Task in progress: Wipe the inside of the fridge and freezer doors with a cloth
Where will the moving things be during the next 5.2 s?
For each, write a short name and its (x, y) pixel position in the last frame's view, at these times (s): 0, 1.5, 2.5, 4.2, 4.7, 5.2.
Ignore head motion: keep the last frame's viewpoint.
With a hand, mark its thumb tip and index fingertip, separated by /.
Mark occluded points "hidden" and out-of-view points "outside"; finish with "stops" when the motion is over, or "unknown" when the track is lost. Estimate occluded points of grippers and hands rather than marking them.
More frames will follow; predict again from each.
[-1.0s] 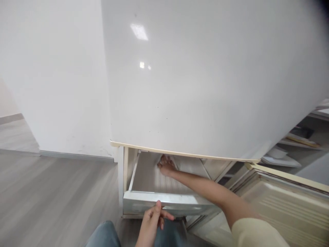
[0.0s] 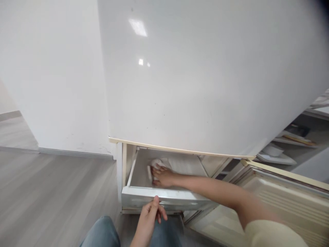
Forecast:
white cleaning cloth: (156, 169) (155, 188) (155, 183) (130, 186) (207, 193) (219, 198)
translucent plastic freezer drawer: (168, 185) (170, 188) (170, 187) (179, 185) (169, 185) (170, 183)
left hand: (157, 196)/(165, 217) (158, 197)/(162, 221) (157, 196)/(161, 220) (159, 193)/(163, 199) (150, 209)/(154, 200) (123, 198)/(115, 195)
right hand: (153, 184)/(150, 171) (160, 194)/(161, 199) (153, 177)/(152, 186) (130, 201)/(122, 190) (206, 209)/(196, 195) (209, 216)/(218, 210)

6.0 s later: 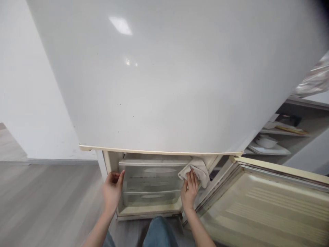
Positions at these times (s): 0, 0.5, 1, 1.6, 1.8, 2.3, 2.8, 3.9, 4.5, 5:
white cleaning cloth: (195, 172) (195, 171) (190, 171) (181, 165) (185, 163) (185, 189) (161, 210) (135, 230) (156, 212) (175, 167)
translucent plastic freezer drawer: (155, 169) (157, 171) (148, 174) stops
left hand: (124, 172)/(120, 178) (126, 179)/(124, 185) (141, 214)/(141, 214) (148, 217)/(149, 216) (148, 215)/(148, 214) (147, 212)/(148, 213) (145, 201)/(154, 201) (152, 200)/(148, 204) (144, 188)/(143, 186) (146, 211)/(147, 211)
right hand: (187, 181)/(189, 172) (180, 171)/(184, 163) (175, 169)/(181, 161) (170, 165)/(175, 156) (177, 163)/(178, 157) (201, 175)/(196, 177) (171, 187)/(167, 189) (154, 206)/(154, 203) (163, 204)/(157, 202) (164, 173)/(172, 162)

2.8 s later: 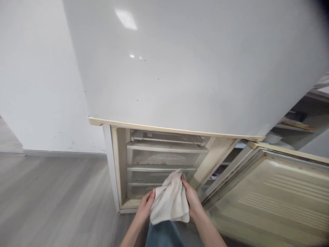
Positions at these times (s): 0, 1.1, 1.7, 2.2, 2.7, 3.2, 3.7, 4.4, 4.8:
white cleaning cloth: (170, 200) (148, 217) (165, 201) (185, 155) (147, 161) (167, 163) (135, 169) (205, 156) (174, 167)
left hand: (154, 189)/(161, 192) (165, 186)/(159, 191) (153, 176)/(151, 175) (153, 201)/(154, 202) (149, 198)/(150, 198) (152, 198)/(153, 199) (149, 206)/(152, 203) (151, 199)/(153, 200) (150, 200)/(152, 200)
right hand: (180, 176)/(175, 179) (162, 196)/(161, 193) (173, 193)/(165, 192) (173, 162)/(182, 151) (151, 174)/(142, 159) (163, 169)/(163, 156) (137, 181)/(132, 167) (196, 163)/(207, 155) (167, 176)/(172, 164)

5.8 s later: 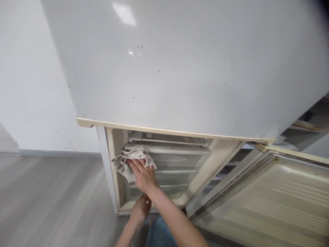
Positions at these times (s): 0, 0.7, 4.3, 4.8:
white cleaning cloth: (133, 163) (198, 152) hidden (134, 175)
translucent plastic freezer drawer: (163, 178) (163, 178) (152, 208) (153, 207)
left hand: (149, 201)/(151, 200) (149, 187)/(150, 182) (159, 223)/(157, 240) unknown
right hand: (134, 174)/(126, 159) (194, 162)/(197, 149) unknown

